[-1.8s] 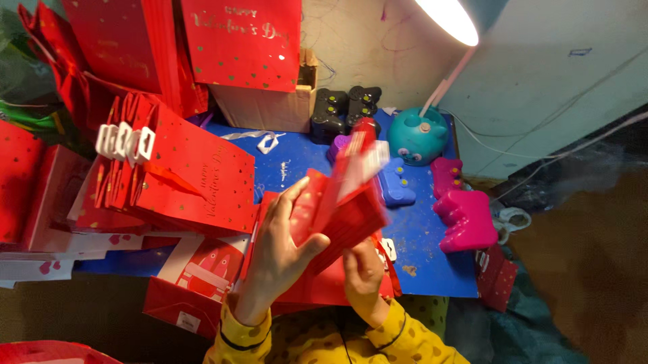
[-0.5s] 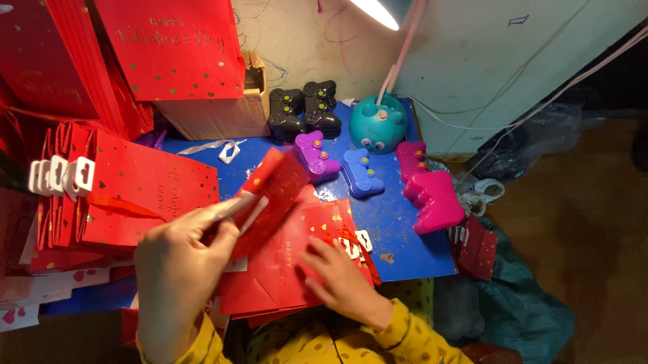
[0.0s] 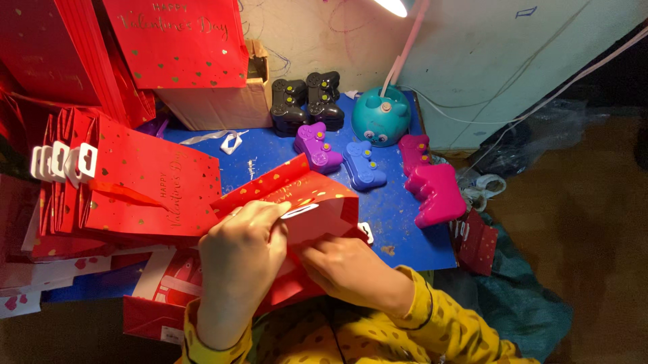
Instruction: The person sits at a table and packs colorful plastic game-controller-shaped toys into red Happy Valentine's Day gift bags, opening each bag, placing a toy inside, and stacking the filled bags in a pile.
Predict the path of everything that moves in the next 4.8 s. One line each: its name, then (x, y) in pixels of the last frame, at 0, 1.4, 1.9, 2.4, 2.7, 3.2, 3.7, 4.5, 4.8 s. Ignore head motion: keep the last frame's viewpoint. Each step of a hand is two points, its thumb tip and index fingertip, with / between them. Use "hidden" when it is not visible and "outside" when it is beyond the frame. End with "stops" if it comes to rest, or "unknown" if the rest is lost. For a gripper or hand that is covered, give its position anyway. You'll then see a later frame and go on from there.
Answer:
red Valentine's gift bag: (296, 217) (264, 207) (285, 220) stops
blue toy controller shell: hidden (371, 206) (363, 230) (354, 221) (357, 221) (357, 222) (335, 201) (366, 172) (365, 160)
left hand: (280, 223)/(285, 207) (294, 262)/(289, 239) (348, 277)/(343, 246) (350, 271)/(344, 253) (356, 277)/(352, 258) (359, 279)/(360, 261) (302, 227)/(319, 216) (340, 238)/(352, 222) (355, 246)/(367, 230)
right hand: (308, 270)/(310, 260) (370, 222)/(372, 184) (374, 231)/(369, 199) (368, 235)/(368, 192) (363, 237)/(361, 196) (378, 227)/(357, 199) (338, 255)/(348, 208) (372, 207)/(380, 185) (377, 184)/(382, 166)

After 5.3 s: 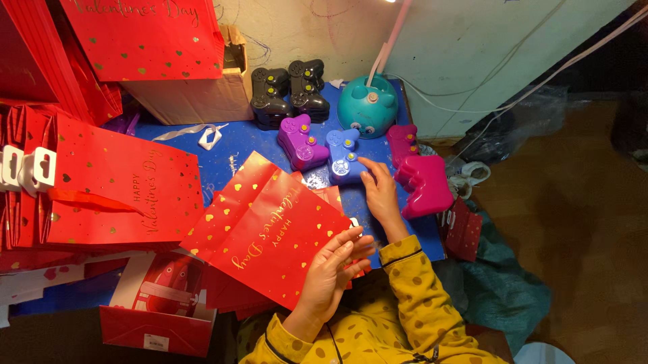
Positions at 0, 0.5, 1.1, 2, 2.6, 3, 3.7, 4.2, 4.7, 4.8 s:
red Valentine's gift bag: (271, 230) (271, 230) (268, 236) (282, 252) (273, 248) (267, 252) (279, 254) (284, 268) (280, 297) (280, 297)
red Valentine's gift bag: (124, 185) (124, 185) (124, 185) (124, 185) (124, 185) (136, 174) (169, 170) (226, 172) (229, 154) (246, 182)
left hand: (348, 243)/(361, 231) (333, 249)/(342, 235) (233, 237)/(209, 218) (291, 283)/(292, 259) (188, 241)/(159, 237) (163, 212)/(153, 213) (170, 204)/(162, 207) (181, 210)/(167, 196) (225, 226)/(221, 229) (241, 234)/(239, 239)
right hand: (365, 174)/(362, 160) (364, 178)/(369, 158) (298, 221)/(293, 198) (287, 241)/(279, 214) (277, 251)/(266, 223) (285, 248)/(277, 218) (286, 245)/(282, 217) (298, 233)/(297, 217) (351, 193)/(354, 161) (341, 205)/(353, 168)

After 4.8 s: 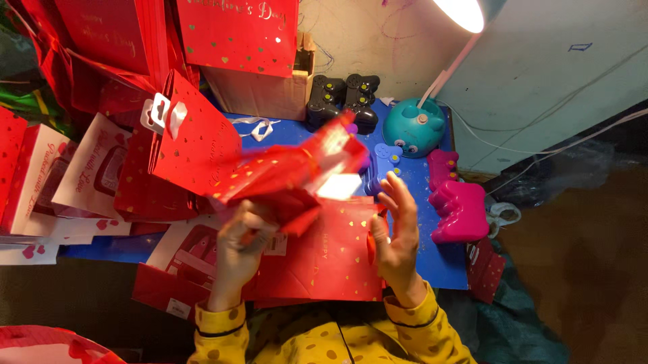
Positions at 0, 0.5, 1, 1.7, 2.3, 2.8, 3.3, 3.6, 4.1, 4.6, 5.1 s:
red Valentine's gift bag: (289, 177) (282, 190) (288, 190) (301, 183) (300, 181) (304, 194) stops
purple toy controller top shell: hidden hidden hidden hidden (360, 253) (357, 232) (346, 218) (344, 221) (331, 221) (313, 231) (312, 220)
purple toy controller bottom shell: hidden hidden hidden hidden (358, 242) (342, 229) (331, 215) (317, 222) (314, 223) (305, 239) (305, 230)
left hand: (270, 225)/(269, 230) (291, 238)/(273, 208) (266, 209)/(276, 187) (299, 218)/(310, 191) (290, 234)/(295, 204) (334, 225)/(361, 222) (318, 241)/(330, 219) (304, 234)/(321, 216) (300, 235)/(333, 221) (278, 220)/(322, 220) (275, 220)/(319, 212)
right hand: (374, 216)/(393, 182) (316, 245)/(307, 237) (308, 253)/(307, 257) (305, 229)/(297, 214) (362, 271)/(364, 231) (367, 225)/(356, 208) (333, 245)/(361, 200) (330, 250)/(353, 201) (325, 256)/(340, 207) (359, 200)/(355, 184) (308, 280)/(339, 209)

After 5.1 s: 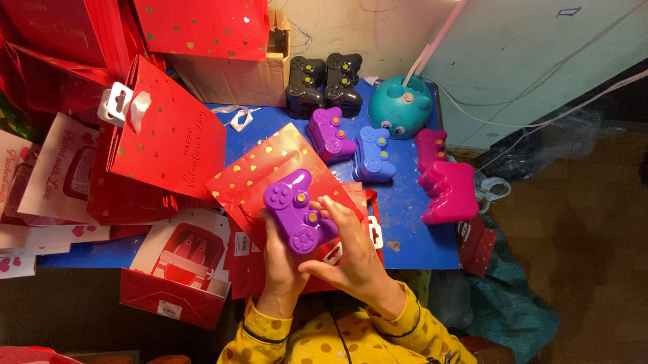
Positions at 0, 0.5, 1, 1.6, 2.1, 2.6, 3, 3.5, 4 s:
red Valentine's gift bag: (278, 187) (278, 187) (278, 187) (278, 187) (278, 187) (278, 187) (278, 187) (297, 212) (293, 205)
purple toy controller top shell: (299, 211) (307, 207) (345, 126) (330, 123) (329, 125) (332, 129) stops
purple toy controller bottom shell: (294, 220) (292, 208) (289, 212) (275, 211) (276, 211) (276, 204) (328, 188) (272, 165) (214, 154)
left hand: (262, 212)/(307, 201) (284, 215)/(300, 194) (278, 214)/(284, 196) (265, 213)/(268, 195) (266, 213)/(266, 194) (261, 210)/(269, 189) (315, 201)/(291, 168) (265, 185)/(252, 164) (197, 177)/(172, 153)
right hand: (299, 271)/(325, 198) (310, 250)/(319, 204) (337, 152)/(355, 117) (322, 152)/(332, 125) (324, 146)/(334, 123) (321, 174)/(324, 152) (333, 210)/(340, 189) (346, 191)/(348, 170) (351, 188)/(343, 186)

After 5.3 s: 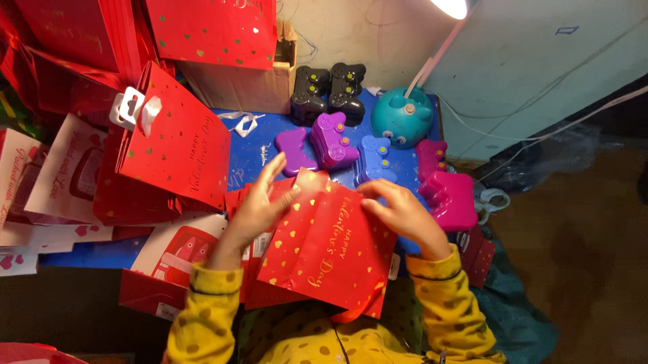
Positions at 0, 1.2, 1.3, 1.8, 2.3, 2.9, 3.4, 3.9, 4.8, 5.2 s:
red Valentine's gift bag: (329, 243) (330, 253) (329, 253) (325, 243) (303, 243) (308, 246) (308, 246) (308, 246) (308, 246) hidden
red Valentine's gift bag with white ribbon: (177, 139) (177, 139) (177, 139) (177, 139) (177, 139) (230, 152) (301, 212) (288, 217) (260, 192) (288, 190)
left hand: (298, 191)/(283, 156) (344, 235)/(323, 202) (344, 233)/(322, 201) (329, 238)/(291, 208) (192, 190)/(130, 183) (219, 211)/(225, 180) (348, 302)/(329, 239) (318, 266)/(310, 228) (217, 192)/(221, 166) (303, 228)/(312, 202)
right hand: (365, 206)/(362, 190) (355, 258)/(362, 223) (370, 244)/(386, 208) (384, 216)/(389, 193) (344, 227)/(343, 207) (352, 227)/(348, 211) (371, 220)/(355, 209) (346, 232)/(357, 196) (294, 244)/(292, 233) (275, 234)/(274, 228)

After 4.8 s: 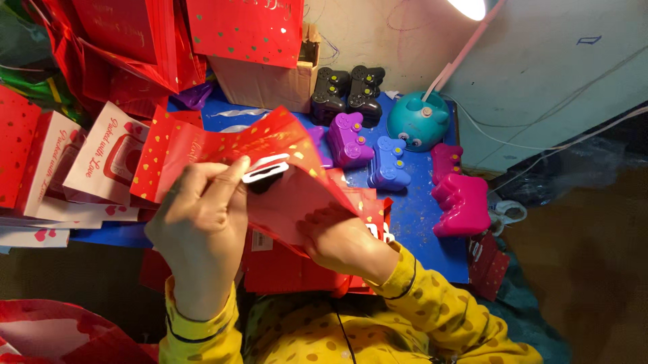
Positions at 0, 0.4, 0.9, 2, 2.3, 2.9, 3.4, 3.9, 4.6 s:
red Valentine's gift bag with white ribbon: (278, 182) (304, 183) (296, 180) (318, 224) (311, 230) (310, 233) stops
black toy controller top shell: hidden hidden hidden (374, 228) (370, 228) (378, 226) (361, 228) (351, 220) (373, 230)
black toy controller bottom shell: hidden hidden hidden (359, 226) (355, 226) (363, 224) (348, 225) (336, 220) (316, 221)
left hand: (239, 178)/(245, 153) (317, 219)/(327, 194) (281, 197)/(286, 174) (273, 210)/(253, 176) (283, 234)/(304, 210) (329, 272)/(313, 243) (343, 242)/(356, 226) (349, 250)/(329, 204) (299, 225)/(317, 211)
right hand: (306, 239)/(304, 228) (288, 228)/(287, 223) (306, 232)/(315, 221) (389, 211)/(356, 204) (385, 210)/(352, 206) (395, 210)/(364, 201) (379, 216)/(361, 205) (338, 249)/(350, 208) (395, 233)/(364, 216)

